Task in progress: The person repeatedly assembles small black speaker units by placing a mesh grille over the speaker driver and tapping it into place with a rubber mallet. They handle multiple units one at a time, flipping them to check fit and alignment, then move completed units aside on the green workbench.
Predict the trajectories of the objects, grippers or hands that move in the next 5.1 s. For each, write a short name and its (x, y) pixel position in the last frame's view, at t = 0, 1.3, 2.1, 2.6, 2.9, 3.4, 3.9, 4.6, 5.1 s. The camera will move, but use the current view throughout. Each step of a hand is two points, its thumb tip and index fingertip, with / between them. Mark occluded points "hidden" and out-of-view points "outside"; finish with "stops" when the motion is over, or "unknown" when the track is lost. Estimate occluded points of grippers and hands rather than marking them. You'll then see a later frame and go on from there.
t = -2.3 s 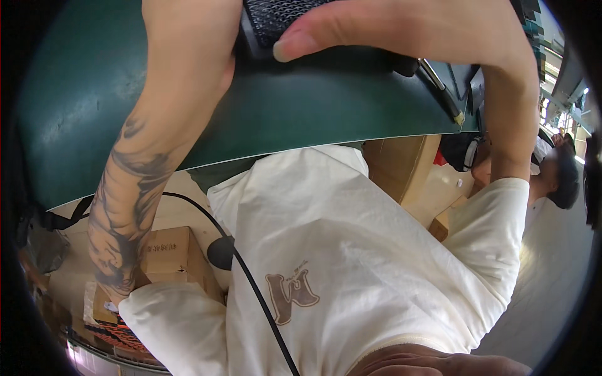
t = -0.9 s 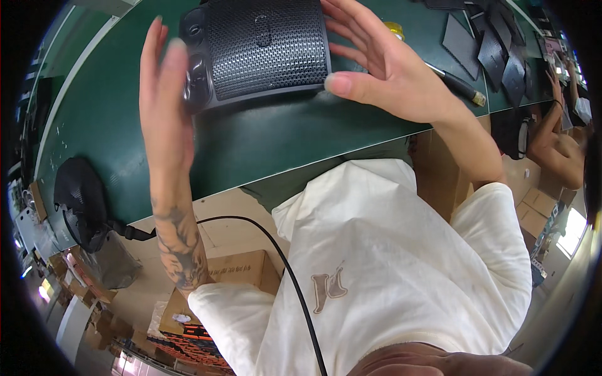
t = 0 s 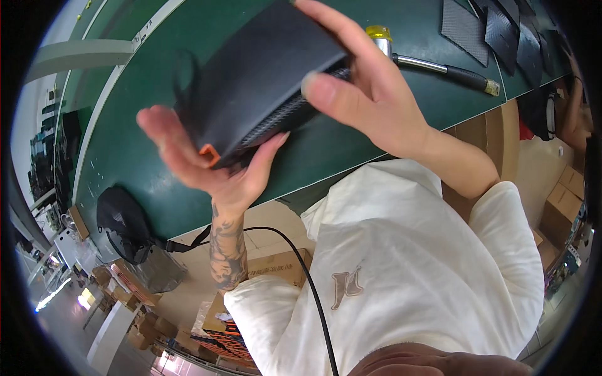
black speaker unit: (263, 85) (254, 91) (227, 79) (232, 75) (236, 79) (241, 82) (252, 65) (253, 58) (248, 61)
yellow and black rubber mallet: (423, 65) (423, 65) (423, 65) (294, 11) (280, 20) (228, 53) (291, 8) outside (175, 30)
left hand: (278, 137)/(155, 127) (185, 119)/(177, 86) (172, 56)/(182, 49) (173, 54)/(182, 44) (175, 50)/(181, 41) (179, 53)/(183, 39) (189, 42)/(196, 33) (187, 43)/(200, 33) (149, 66)/(177, 31)
right hand: (301, 102)/outside (248, 90)/(248, 17) (352, 40)/outside (365, 7)/outside (303, 34)/(277, 12) (279, 66)/(249, 44) (330, 32)/(283, 2) outside (181, 18)/(190, 14)

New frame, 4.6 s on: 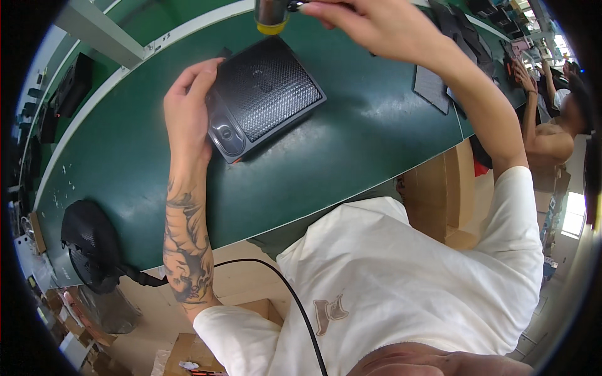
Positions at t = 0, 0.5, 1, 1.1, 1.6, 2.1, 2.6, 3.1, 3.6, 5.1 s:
black speaker unit: (263, 97) (259, 98) (256, 102) (255, 102) (262, 99) (283, 94) (220, 84) (284, 57) outside outside
yellow and black rubber mallet: (293, 8) (224, 46) (270, 101) (275, 102) (338, 59) (392, 116) (398, 116) stops
left hand: (210, 65)/(221, 60) (168, 76)/(199, 52) (216, 71)/(220, 56) (215, 72)/(220, 57) (212, 71)/(218, 60) (278, 134)/(273, 39) (198, 115)/(144, 68) (251, 97)/(220, 8) outside outside
right hand: (316, 16)/(305, 12) (238, 37)/(238, 37) (298, 99)/(265, 88) (300, 99)/(265, 86) (351, 73)/(337, 55) (383, 121)/(379, 100) (386, 169)/(386, 156) (385, 170)/(383, 159) (389, 170)/(383, 160) (394, 163)/(385, 153)

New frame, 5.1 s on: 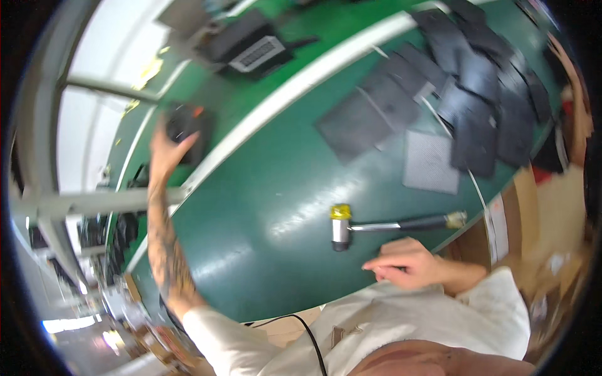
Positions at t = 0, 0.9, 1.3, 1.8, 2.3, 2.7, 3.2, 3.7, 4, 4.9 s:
black speaker unit: (186, 132) (270, 270) (270, 270) (270, 270) (270, 270) (270, 270) (270, 270) (268, 272) (266, 273) (270, 280)
black mesh grille: (353, 127) (346, 127) (328, 141) (320, 125) (263, 261) (259, 278) (255, 270) (258, 268) (256, 270) (269, 268)
left hand: (193, 139)/(164, 113) (224, 263)/(202, 234) (220, 264)/(218, 248) (223, 257)/(230, 228) (234, 262)/(240, 229) (230, 280)/(235, 250) (216, 274)/(212, 249) (238, 260)/(240, 234) (237, 261)/(238, 235) (225, 247)/(235, 235)
right hand: (379, 272)/(365, 268) (374, 149)/(327, 104) (347, 167)/(308, 120) (317, 120)/(329, 105) (297, 276)/(251, 261) (293, 287)/(241, 285) (285, 278)/(243, 271) (289, 281)/(246, 263) (287, 284)/(245, 267) (286, 281)/(248, 270)

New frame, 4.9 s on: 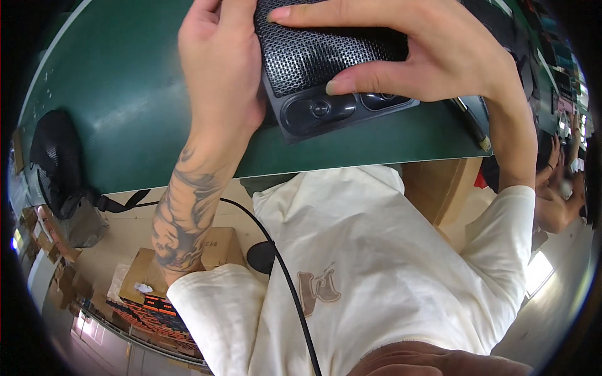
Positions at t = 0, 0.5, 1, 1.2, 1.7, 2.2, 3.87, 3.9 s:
black speaker unit: (334, 61) (326, 63) (330, 36) (291, 25) (351, 6) (350, 11) (375, 24) (381, 25)
black mesh grille: (329, 42) (312, 47) (282, 33) (269, 95) (355, 57) (343, 54) (350, 62) (353, 64)
left hand: outside (272, 50)/outside (280, 102)/(144, 49) (291, 100)/(191, 38) (290, 75)/outside (299, 87)/(259, 10) (306, 73)/(293, 4) (309, 77)/(294, 5)
right hand: (346, 85)/(290, 18) (332, 76)/outside (375, 78)/outside (375, 78)/(329, 7) (367, 82)/outside (359, 76)/outside (363, 65)/outside (368, 67)/outside

